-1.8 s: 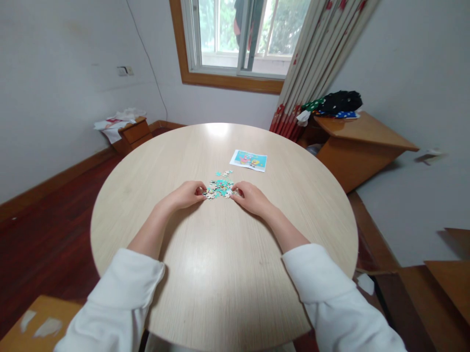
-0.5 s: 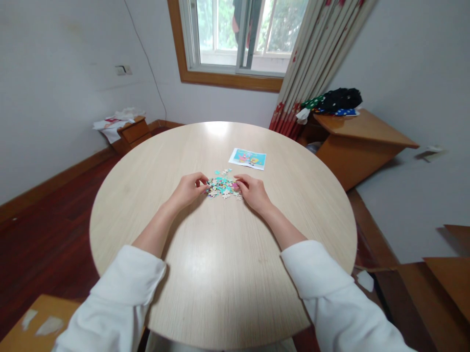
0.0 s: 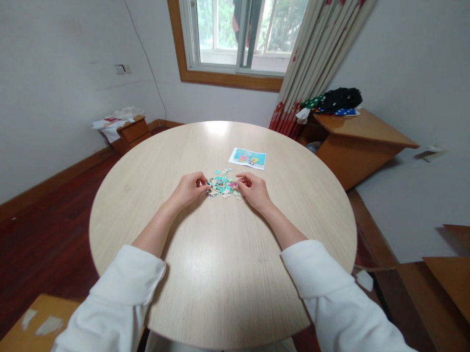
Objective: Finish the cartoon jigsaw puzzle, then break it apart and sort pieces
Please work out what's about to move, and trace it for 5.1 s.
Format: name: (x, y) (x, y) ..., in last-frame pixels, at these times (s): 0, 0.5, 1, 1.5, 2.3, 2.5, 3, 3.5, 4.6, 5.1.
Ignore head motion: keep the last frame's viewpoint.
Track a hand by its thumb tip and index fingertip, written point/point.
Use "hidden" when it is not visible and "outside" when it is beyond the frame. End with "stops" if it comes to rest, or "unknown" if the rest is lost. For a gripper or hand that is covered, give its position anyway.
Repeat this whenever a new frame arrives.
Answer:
left hand: (209, 187)/(206, 187) (209, 189)/(209, 186) (194, 179)/(185, 190) (200, 211)/(195, 214) (208, 234)/(202, 199) stops
right hand: (236, 182)/(234, 178) (240, 181)/(236, 180) (255, 181)/(250, 181) (264, 205)/(260, 208) (248, 224)/(251, 197) stops

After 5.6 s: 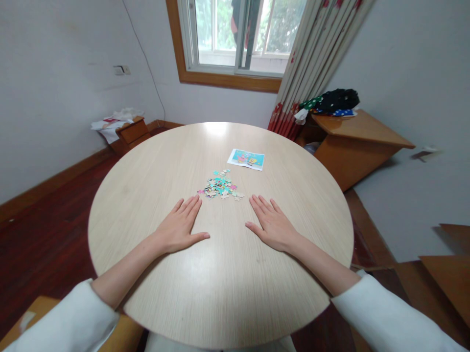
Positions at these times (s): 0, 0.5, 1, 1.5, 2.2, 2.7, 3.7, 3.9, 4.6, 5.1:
left hand: (208, 236)/(202, 201) (200, 225)/(199, 202) (188, 215)/(177, 235) (176, 203)/(161, 220) (180, 188)/(168, 195) (196, 179)/(194, 180) (207, 191)/(211, 183) (204, 187)/(209, 183) stops
right hand: (246, 223)/(249, 199) (254, 222)/(254, 198) (266, 220)/(279, 239) (280, 202)/(294, 219) (263, 179)/(273, 191) (228, 178)/(226, 174) (221, 191)/(215, 184) (225, 185)/(219, 184) (230, 179)/(225, 177) (232, 179)/(225, 176)

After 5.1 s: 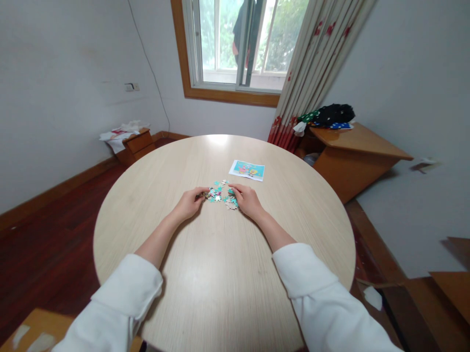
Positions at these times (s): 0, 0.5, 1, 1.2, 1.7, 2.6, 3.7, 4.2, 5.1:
left hand: (206, 197)/(211, 192) (205, 197)/(211, 192) (204, 197)/(211, 192) (202, 196)/(210, 190) (198, 188)/(199, 184) (179, 181)/(180, 182) (180, 186)/(175, 186) (182, 195)/(182, 190) (193, 188)/(194, 190)
right hand: (233, 189)/(226, 187) (233, 190)/(226, 187) (233, 189)/(226, 186) (233, 189)/(226, 186) (234, 189)/(227, 185) (242, 186)/(242, 192) (231, 197)/(236, 204) (242, 185)/(243, 192) (241, 185)/(240, 190)

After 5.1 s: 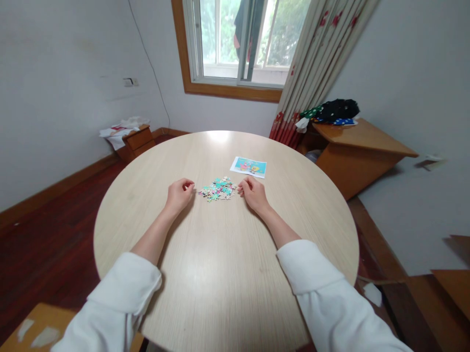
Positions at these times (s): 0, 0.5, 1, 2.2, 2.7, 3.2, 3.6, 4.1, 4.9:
left hand: (193, 185)/(194, 187) (189, 187)/(187, 188) (189, 188)/(184, 188) (193, 183)/(185, 188) (210, 197)/(207, 190) (207, 197)/(209, 194) (208, 195)/(211, 193) (207, 191)/(211, 190) (204, 183)/(201, 189)
right hand: (242, 182)/(241, 187) (247, 182)/(246, 188) (247, 182)/(247, 188) (245, 183)/(245, 189) (230, 199)/(224, 187) (230, 196)/(226, 189) (231, 196)/(227, 191) (231, 195)/(227, 194) (228, 195)/(223, 193)

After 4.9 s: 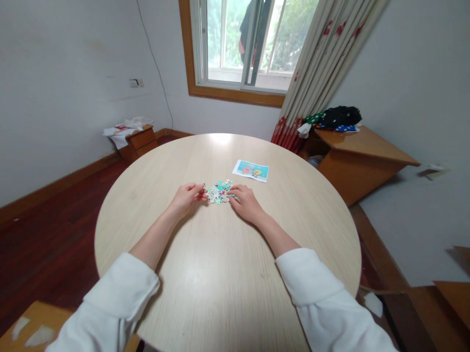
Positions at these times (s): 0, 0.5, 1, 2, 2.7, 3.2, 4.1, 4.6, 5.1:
pale jigsaw piece: (204, 195) (217, 206) (220, 217) stops
left hand: (207, 185)/(203, 191) (216, 205)/(215, 204) (222, 214)/(220, 215) (223, 201)/(221, 203) (200, 203)/(198, 204) (205, 203)/(202, 203) (224, 223)/(222, 220) (220, 217)/(221, 218) (216, 211)/(215, 216)
right hand: (230, 198)/(225, 196) (226, 202)/(222, 198) (229, 196)/(225, 198) (220, 199)/(221, 204) (224, 202)/(217, 197) (227, 200)/(221, 198) (231, 195)/(228, 197) (235, 190)/(233, 195) (220, 206)/(221, 211)

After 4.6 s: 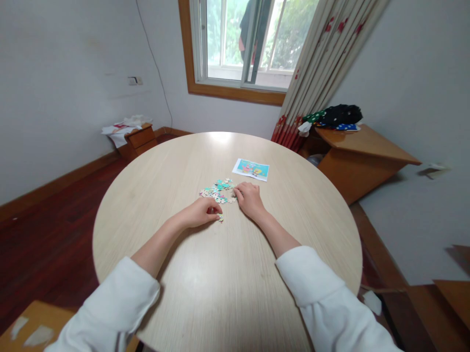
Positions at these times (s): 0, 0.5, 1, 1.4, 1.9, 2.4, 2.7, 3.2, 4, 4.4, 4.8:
pink and blue jigsaw piece: hidden (219, 206) (224, 216) (228, 223) (230, 219) (229, 218) (230, 219) stops
left hand: (220, 217)/(221, 217) (216, 211)/(215, 216) (216, 213)/(216, 217) (220, 218)/(219, 217) (223, 221)/(224, 220) (223, 222)/(224, 220) (223, 222)/(223, 219) (223, 222)/(221, 220) (225, 222)/(221, 220) (225, 216)/(222, 218) (214, 205)/(221, 201)
right hand: (235, 190)/(233, 194) (220, 206)/(221, 211) (223, 216)/(225, 220) (228, 222)/(233, 222) (229, 222)/(229, 221) (229, 221)/(228, 221) (229, 221)/(229, 221) (228, 221)/(230, 221) (225, 218)/(229, 220) (235, 199)/(235, 202) (233, 204)/(229, 204)

